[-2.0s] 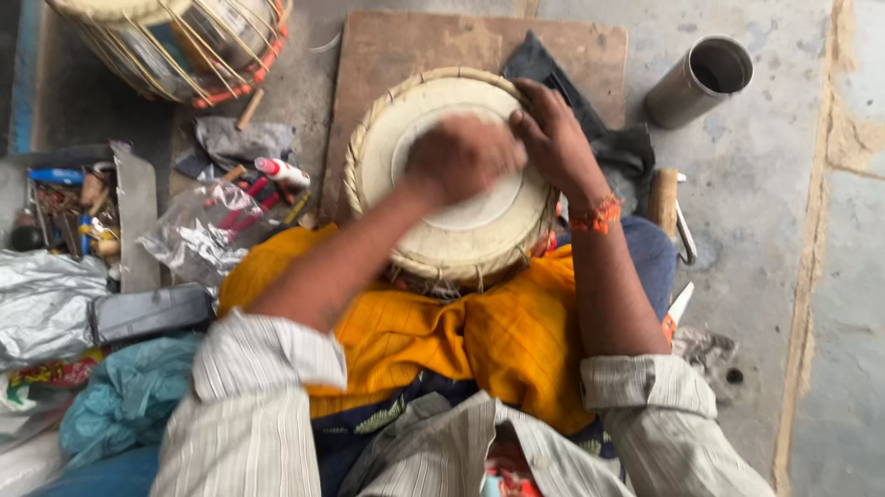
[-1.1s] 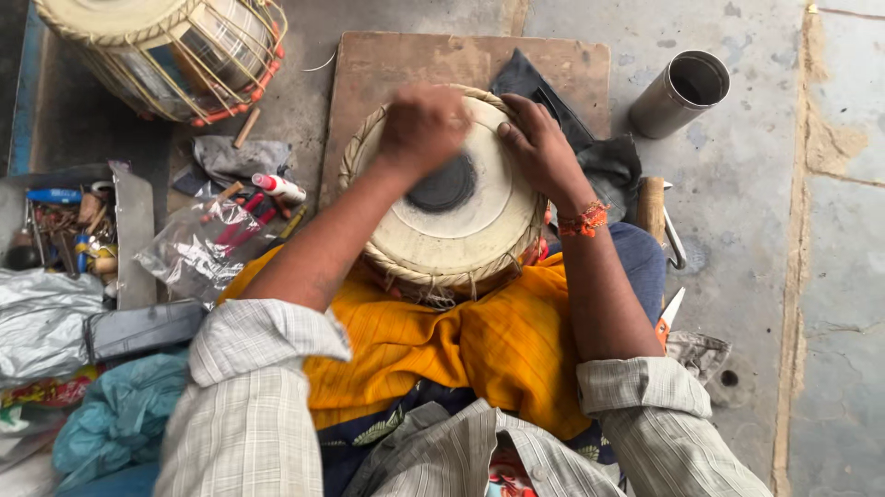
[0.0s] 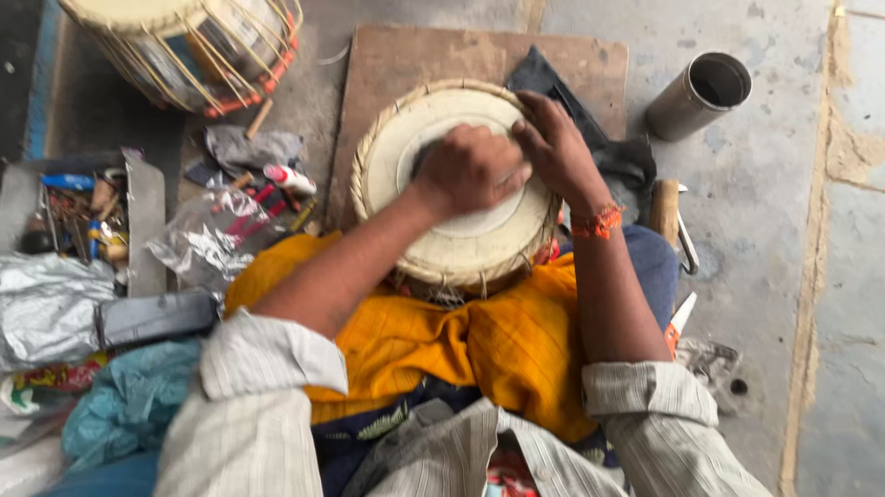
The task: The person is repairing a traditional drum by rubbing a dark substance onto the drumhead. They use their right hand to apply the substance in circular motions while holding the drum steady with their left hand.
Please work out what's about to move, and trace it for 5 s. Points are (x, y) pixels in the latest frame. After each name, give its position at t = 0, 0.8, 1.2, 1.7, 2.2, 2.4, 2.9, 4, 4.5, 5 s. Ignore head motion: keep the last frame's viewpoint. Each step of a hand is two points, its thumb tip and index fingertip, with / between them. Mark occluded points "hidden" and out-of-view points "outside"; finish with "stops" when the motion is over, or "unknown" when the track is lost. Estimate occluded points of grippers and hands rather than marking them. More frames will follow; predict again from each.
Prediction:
tabla drum with cream head and black center: (456, 179) (457, 184) (455, 180) (456, 180) (458, 178) (464, 180) (487, 184) (479, 199) (491, 210) (489, 210)
left hand: (503, 146)/(486, 140) (488, 112)/(479, 115) (492, 128)/(477, 131) (500, 135)/(484, 131) (508, 108)/(487, 94) (517, 105)/(487, 48) (447, 105)/(445, 91) (450, 121)/(446, 96) (463, 130)/(466, 107) (461, 132)/(462, 108)
right hand: (518, 127)/(524, 95) (520, 124)/(526, 94) (518, 126)/(523, 95) (521, 125)/(524, 96) (518, 144)/(525, 103) (467, 173)/(478, 132) (473, 143)/(495, 140) (454, 202)/(451, 180) (457, 211)/(460, 194) (452, 199)/(465, 187)

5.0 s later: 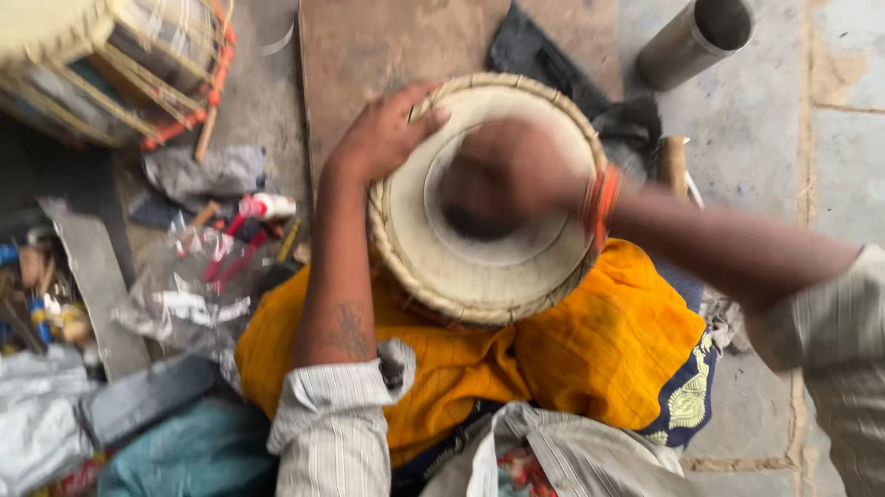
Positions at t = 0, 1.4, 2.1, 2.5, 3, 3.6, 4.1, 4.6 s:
left hand: (447, 114)/(438, 84) (435, 104)/(425, 68) (435, 104)/(422, 71) (436, 105)/(421, 71) (427, 97)/(419, 72) (410, 81)/(431, 79) (417, 80)/(434, 81) (417, 73)/(433, 74)
right hand: (461, 201)/(472, 184) (442, 215)/(463, 201) (439, 225)/(456, 209) (435, 225)/(450, 209) (427, 159)/(443, 145) (403, 226)/(408, 208) (411, 208)/(408, 186) (424, 192)/(402, 148)

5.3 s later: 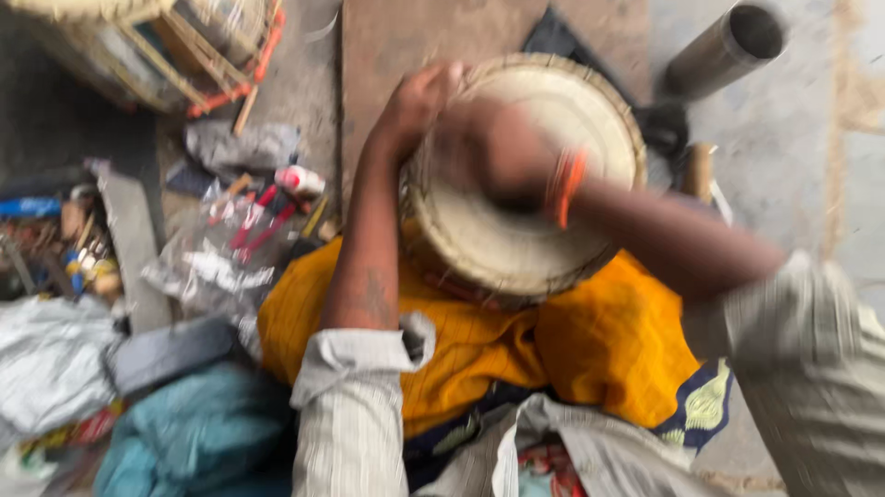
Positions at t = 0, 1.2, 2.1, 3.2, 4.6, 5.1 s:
left hand: (457, 65)/(476, 67) (461, 96)/(448, 70) (461, 89)/(453, 71) (462, 88)/(454, 71) (463, 86)/(462, 72) (451, 78)/(473, 78)
right hand: (449, 165)/(443, 145) (488, 182)/(495, 162) (495, 164)/(514, 155) (481, 165)/(497, 147) (462, 177)/(465, 158) (444, 194)/(434, 175)

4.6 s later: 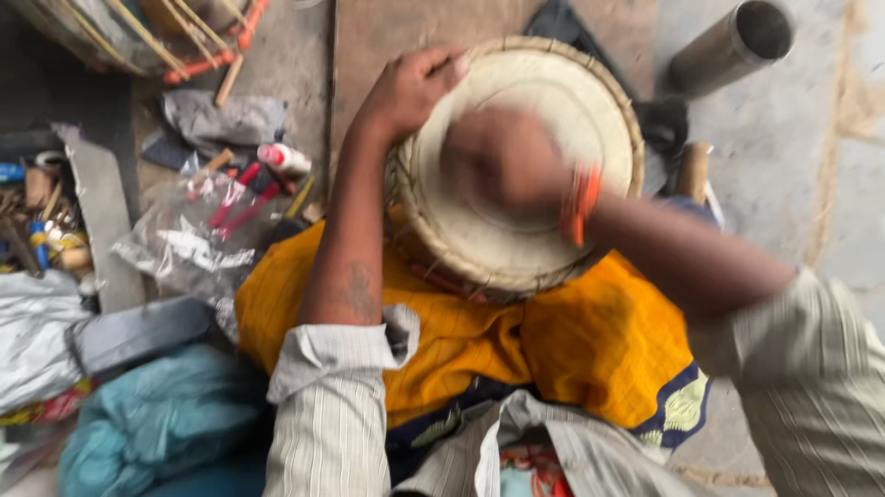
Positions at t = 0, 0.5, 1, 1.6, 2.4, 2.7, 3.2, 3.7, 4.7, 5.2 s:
tabla drum with cream head and black center: (519, 164) (519, 168) (518, 170) (497, 150) (463, 157) (464, 156) (469, 156) (472, 151) stops
left hand: (460, 67)/(460, 53) (447, 58)/(470, 59) (445, 58)/(463, 56) (466, 135)/(454, 91) (492, 138)/(477, 155) (515, 120)/(496, 132) (543, 162)/(523, 168) (533, 150)/(496, 153) (520, 123)/(484, 120) (529, 146)/(502, 138)
right hand: (453, 163)/(457, 143) (434, 180)/(425, 159) (429, 195)/(437, 181) (476, 71)/(472, 40) (539, 105)/(543, 65) (548, 105)/(552, 64) (568, 91)/(558, 64) (575, 83)/(561, 57) (573, 75)/(559, 51) (573, 74)/(558, 51)

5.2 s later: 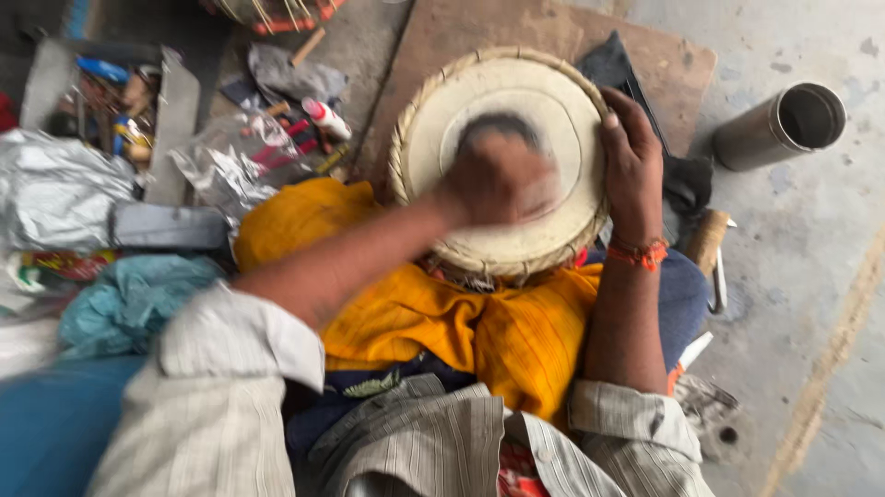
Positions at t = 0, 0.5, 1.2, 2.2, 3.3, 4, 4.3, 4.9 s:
left hand: (548, 169)/(526, 157) (543, 152)/(522, 131) (550, 147)/(527, 133) (532, 124)/(511, 134) (552, 132)/(524, 123) (554, 137)/(526, 122) (558, 159)/(532, 141) (549, 188)/(527, 170)
right hand: (610, 117)/(603, 94) (609, 114)/(604, 91) (613, 109)/(609, 84) (543, 59)/(530, 52) (549, 63)/(541, 54) (549, 66)/(543, 55) (555, 68)/(548, 60) (554, 70)/(547, 63)

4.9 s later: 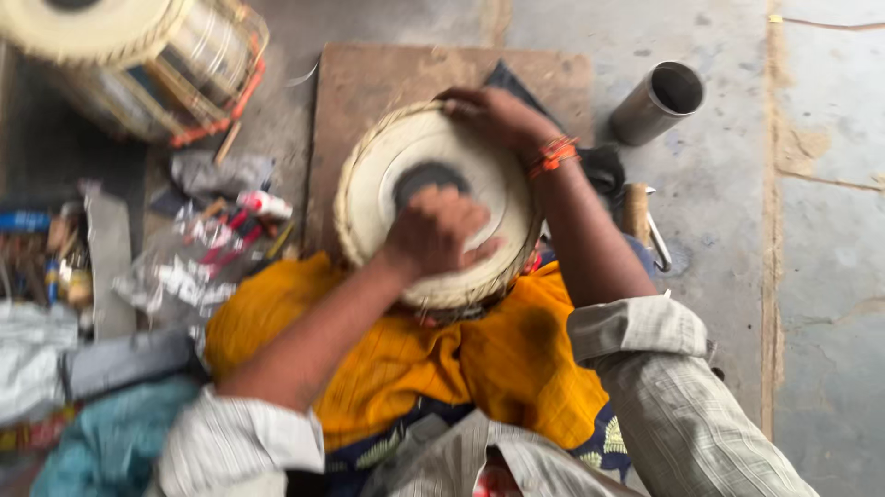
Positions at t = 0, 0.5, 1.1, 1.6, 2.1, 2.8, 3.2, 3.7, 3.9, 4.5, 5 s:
tabla drum with cream head and black center: (436, 204) (434, 206) (435, 204) (435, 204) (435, 204) (437, 201) (436, 204) (437, 203) (433, 199) (452, 211) (461, 215)
left hand: (475, 213)/(452, 202) (454, 167)/(434, 172) (475, 186)/(459, 187) (452, 157)/(442, 160) (463, 169)/(440, 164) (464, 159)/(439, 157) (460, 150)/(437, 149) (494, 181)/(464, 186) (466, 126)/(442, 112) (407, 135)/(408, 122) (415, 142)/(412, 126)
right hand: (448, 111)/(441, 105) (444, 108)/(438, 99) (443, 107)/(436, 101) (444, 105)/(439, 97) (446, 106)/(439, 101) (446, 104)/(439, 97) (446, 105)/(439, 99) (449, 110)/(441, 101) (454, 158)/(452, 115) (415, 199)/(432, 165) (431, 184)/(434, 161)

